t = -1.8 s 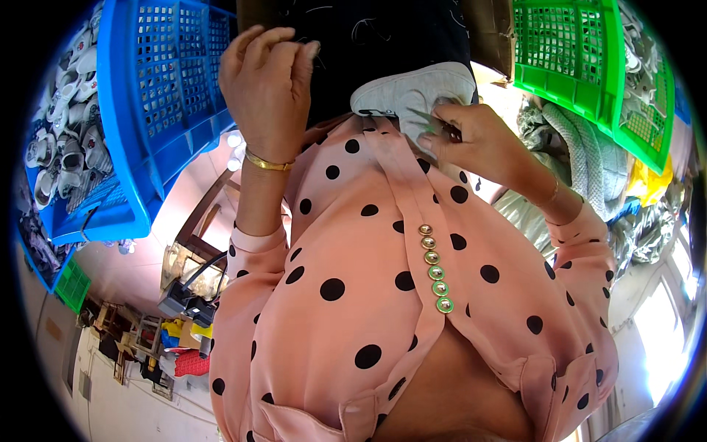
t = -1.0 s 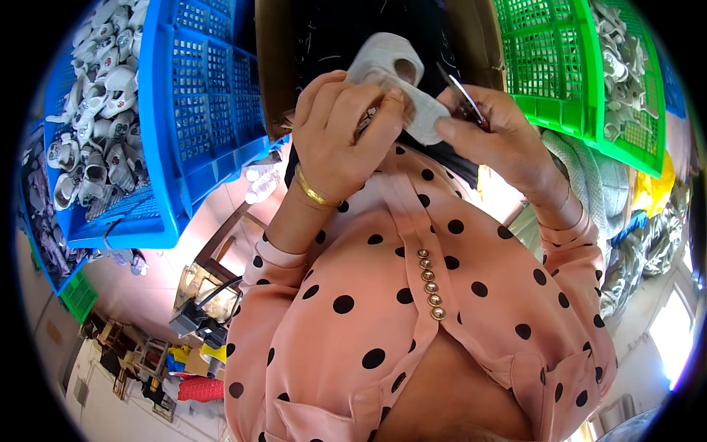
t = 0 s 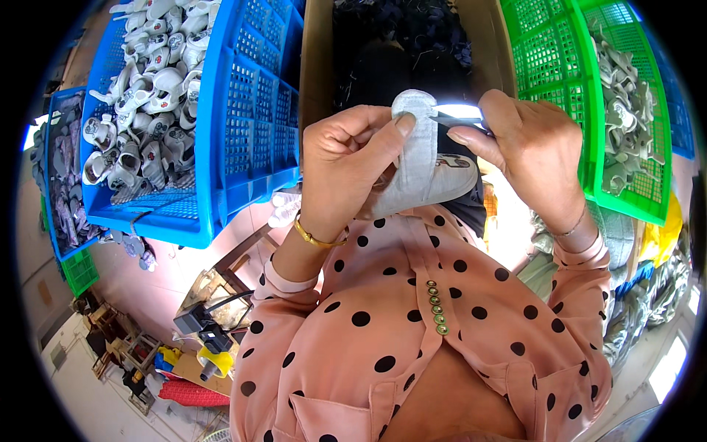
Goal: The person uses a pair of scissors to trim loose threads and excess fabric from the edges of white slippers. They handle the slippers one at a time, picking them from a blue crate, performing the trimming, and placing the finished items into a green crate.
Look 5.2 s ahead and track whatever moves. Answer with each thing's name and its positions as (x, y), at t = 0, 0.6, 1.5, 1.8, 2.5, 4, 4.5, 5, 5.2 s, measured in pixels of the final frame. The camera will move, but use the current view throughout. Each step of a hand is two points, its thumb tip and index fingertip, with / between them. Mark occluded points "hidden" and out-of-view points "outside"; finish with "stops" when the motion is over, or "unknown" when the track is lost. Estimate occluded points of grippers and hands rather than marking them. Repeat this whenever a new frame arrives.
white baby slipper with tractor print: (420, 171) (427, 170) (424, 172) (426, 174) (431, 171) (432, 176) stops
left hand: (407, 120)/(410, 119) (414, 126)/(415, 125) (408, 119)/(409, 122) (412, 123)/(413, 124) (414, 122)/(414, 123) (416, 127)/(415, 132) (420, 134)/(421, 133) (414, 128)/(412, 133) (415, 128)/(414, 133)
right hand: (455, 137)/(503, 130) (450, 134)/(500, 136) (457, 130)/(510, 131) (456, 131)/(508, 132) (460, 135)/(511, 136) (458, 140)/(510, 140) (463, 142)/(511, 142) (462, 141)/(510, 137) (460, 140)/(512, 142)

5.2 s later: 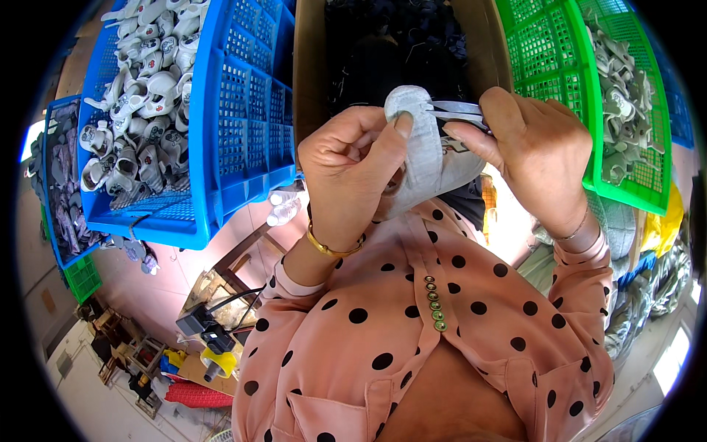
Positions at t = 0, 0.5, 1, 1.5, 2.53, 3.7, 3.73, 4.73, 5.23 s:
white baby slipper with tractor print: (424, 169) (426, 171) (422, 170) (426, 171) (427, 187) (442, 140) (442, 140) (432, 160) (438, 168)
small thread scissors: (466, 114) (460, 112) (462, 117) (461, 118) (478, 103) (485, 108) (486, 108) (488, 100) (463, 106)
left hand: (405, 120)/(404, 126) (407, 122)/(406, 131) (401, 119)/(400, 128) (408, 127)/(407, 130) (421, 131)/(426, 141) (421, 112)/(421, 100) (418, 109)/(419, 99) (426, 127)/(425, 107) (430, 137)/(431, 117)
right hand: (453, 131)/(507, 131) (443, 131)/(493, 131) (447, 133)/(499, 131) (453, 137)/(504, 136) (458, 119)/(466, 121) (447, 113)/(460, 130) (447, 114)/(459, 129) (459, 123)/(488, 97) (445, 125)/(491, 119)

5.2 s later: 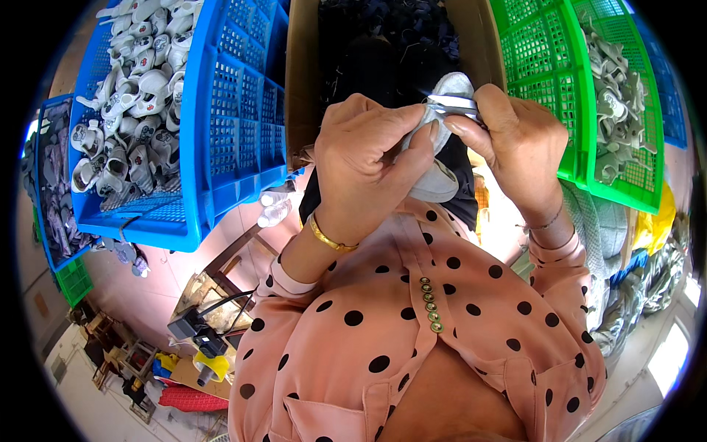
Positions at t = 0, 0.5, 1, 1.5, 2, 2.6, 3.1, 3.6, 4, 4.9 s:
white baby slipper with tractor print: (434, 168) (440, 161) (445, 114) (425, 128) (432, 136) (438, 119) (432, 109) (375, 66) (444, 112) (436, 167)
small thread scissors: (460, 106) (487, 86) (515, 45) (493, 65) (481, 73) (507, 68) (507, 65) (508, 97) (515, 94) (479, 95)
left hand: (426, 137)/(427, 117) (431, 131)/(426, 117) (425, 108)/(421, 88) (417, 115)/(417, 104) (430, 110)/(428, 108) (429, 138)/(424, 97) (421, 131)/(422, 104) (395, 118)/(412, 89) (445, 122)/(443, 90) (428, 107)/(432, 93)
right hand: (441, 125)/(487, 119) (462, 104)/(469, 99) (483, 45)/(482, 74) (470, 83)/(490, 48) (446, 92)/(469, 115) (467, 77)/(483, 106) (478, 72)/(477, 90) (490, 117)/(470, 121) (475, 106)/(468, 104) (469, 113)/(503, 99)

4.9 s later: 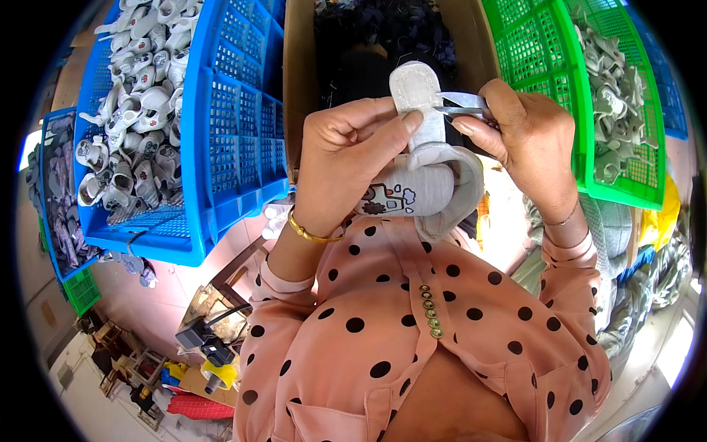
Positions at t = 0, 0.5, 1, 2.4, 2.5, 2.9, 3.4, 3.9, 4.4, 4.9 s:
white baby slipper with tractor print: (425, 182) (428, 188) (430, 183) (403, 151) (391, 155) (388, 205) (381, 232) (383, 236) (387, 239) (395, 227)
small thread scissors: (468, 106) (462, 115) (460, 118) (463, 55) (478, 46) (422, 147) (414, 195) (402, 197) (407, 204) (427, 178)
left hand: (415, 122)/(419, 107) (411, 136)/(418, 117) (413, 141)/(419, 121) (391, 104)/(397, 100) (378, 96)/(386, 98) (393, 154)/(396, 149) (377, 179)/(385, 182) (378, 180)/(386, 183) (386, 182)/(392, 195) (393, 183)/(391, 193)
right hand: (459, 125)/(492, 108) (450, 137)/(486, 123) (450, 137)/(482, 130) (443, 62)/(450, 52) (443, 64)/(447, 59) (398, 169)/(411, 162) (405, 215)/(436, 192) (400, 213)/(428, 196) (409, 217)/(442, 203) (406, 196)/(417, 192)

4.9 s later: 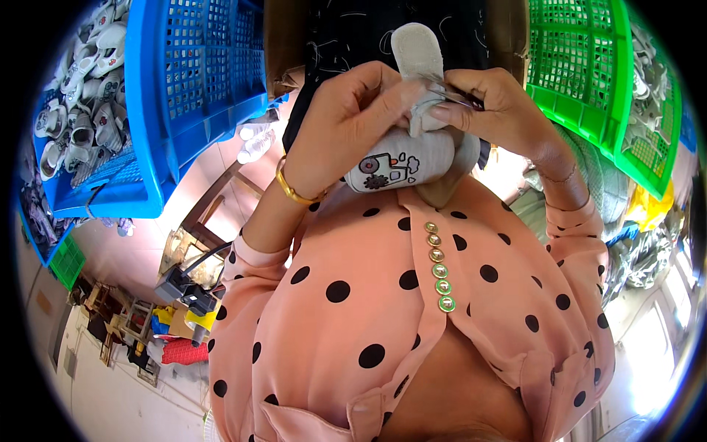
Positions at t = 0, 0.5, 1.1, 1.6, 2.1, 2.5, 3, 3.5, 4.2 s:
white baby slipper with tractor print: (413, 152) (417, 148) (408, 154) (399, 93) (429, 106) (453, 100) (441, 125) (432, 129) (429, 128)
small thread scissors: (457, 97) (449, 78) (450, 98) (505, 37) (488, 84) (477, 84) (466, 80) (475, 82) (470, 85)
left hand: (420, 96)/(411, 109) (366, 78)/(363, 70) (402, 100)/(411, 102) (376, 46)/(375, 42) (378, 70)/(365, 89) (447, 140)/(454, 108) (432, 115)/(431, 106) (443, 95)/(439, 86) (440, 88)/(438, 82)
right hand: (431, 116)/(439, 112) (428, 93)/(429, 103) (428, 117)/(439, 108) (469, 48)/(478, 31) (479, 89)/(476, 70) (478, 100)/(476, 78) (464, 93)/(466, 85) (467, 88)/(477, 91) (493, 94)/(500, 96)

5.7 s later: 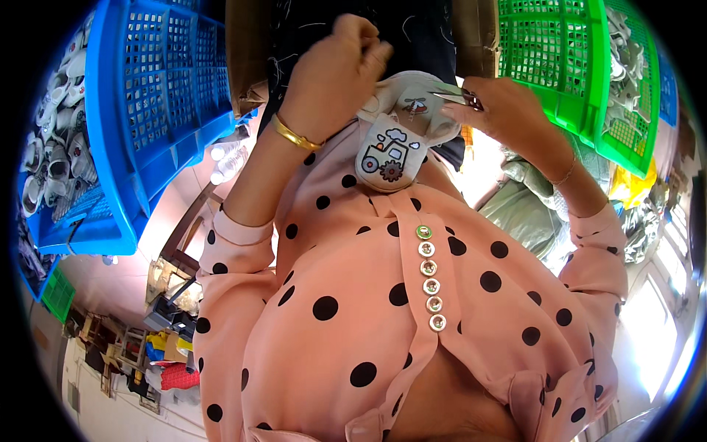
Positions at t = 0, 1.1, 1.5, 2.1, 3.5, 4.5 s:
white baby slipper with tractor print: (402, 130) (418, 101) (381, 159) (377, 164) (375, 158) (378, 156)
small thread scissors: (460, 97) (442, 56) (432, 118) (404, 120) (399, 116) (412, 87)
left hand: (387, 55)/(376, 34) (398, 70)/(391, 48) (362, 123)/(369, 118) (352, 132)/(363, 120) (351, 134)/(361, 125) (358, 137)/(366, 128)
right hand: (442, 114)/(476, 107) (430, 69)/(429, 54) (399, 121)/(405, 101) (396, 140)/(423, 112) (395, 133)/(425, 112) (400, 114)/(415, 101)

